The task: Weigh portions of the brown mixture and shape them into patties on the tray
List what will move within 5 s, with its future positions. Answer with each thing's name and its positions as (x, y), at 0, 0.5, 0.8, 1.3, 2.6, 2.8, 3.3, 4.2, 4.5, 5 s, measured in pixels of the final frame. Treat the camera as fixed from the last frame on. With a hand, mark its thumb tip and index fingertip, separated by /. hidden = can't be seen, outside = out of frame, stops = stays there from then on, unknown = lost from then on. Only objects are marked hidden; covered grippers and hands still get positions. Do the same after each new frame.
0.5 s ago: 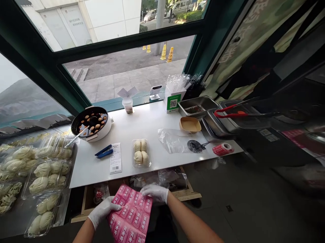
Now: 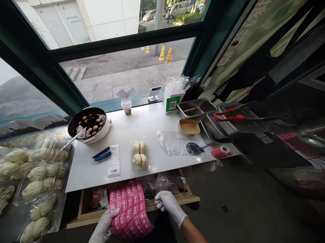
pink sticker sheet: (129, 211) (138, 186) (140, 184) (142, 182) stops
small pink label sticker: hidden hidden hidden hidden (137, 168) (140, 154) (140, 151) stops
left hand: (121, 207)/(121, 205) (134, 177)/(132, 178) (136, 184)/(137, 188) (157, 187)/(158, 182) (137, 171)/(137, 169) (138, 160)/(141, 157) (137, 157)/(141, 153) (132, 194)/(135, 187) (117, 193)/(116, 185) (105, 213)/(105, 218)
right hand: (152, 189)/(151, 190) (153, 180)/(150, 182) (152, 184)/(152, 186) (156, 187)/(157, 186) (161, 185)/(163, 177) (158, 175)/(157, 167) (147, 159)/(144, 149) (150, 165)/(149, 157) (145, 186)/(146, 182) unknown

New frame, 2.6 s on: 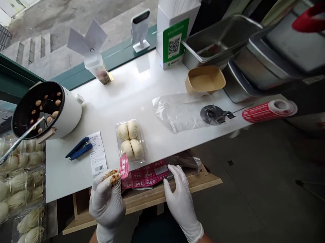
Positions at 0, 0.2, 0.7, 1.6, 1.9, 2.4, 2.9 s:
small pink label sticker: (124, 166) (127, 143) (127, 138) stops
wooden drawer: (142, 193) (142, 193) (142, 193) (142, 193) (142, 193) (142, 193) (131, 183)
left hand: (119, 178)/(117, 178) (121, 156)/(122, 153) (121, 150)/(124, 144) (125, 197)/(128, 189) (111, 191)/(108, 182) (99, 220)/(100, 223) (93, 200)/(93, 195)
right hand: (166, 178)/(168, 166) (159, 172)/(156, 160) (135, 153)/(128, 137) (144, 160)/(140, 148) (145, 178)/(145, 171) unknown

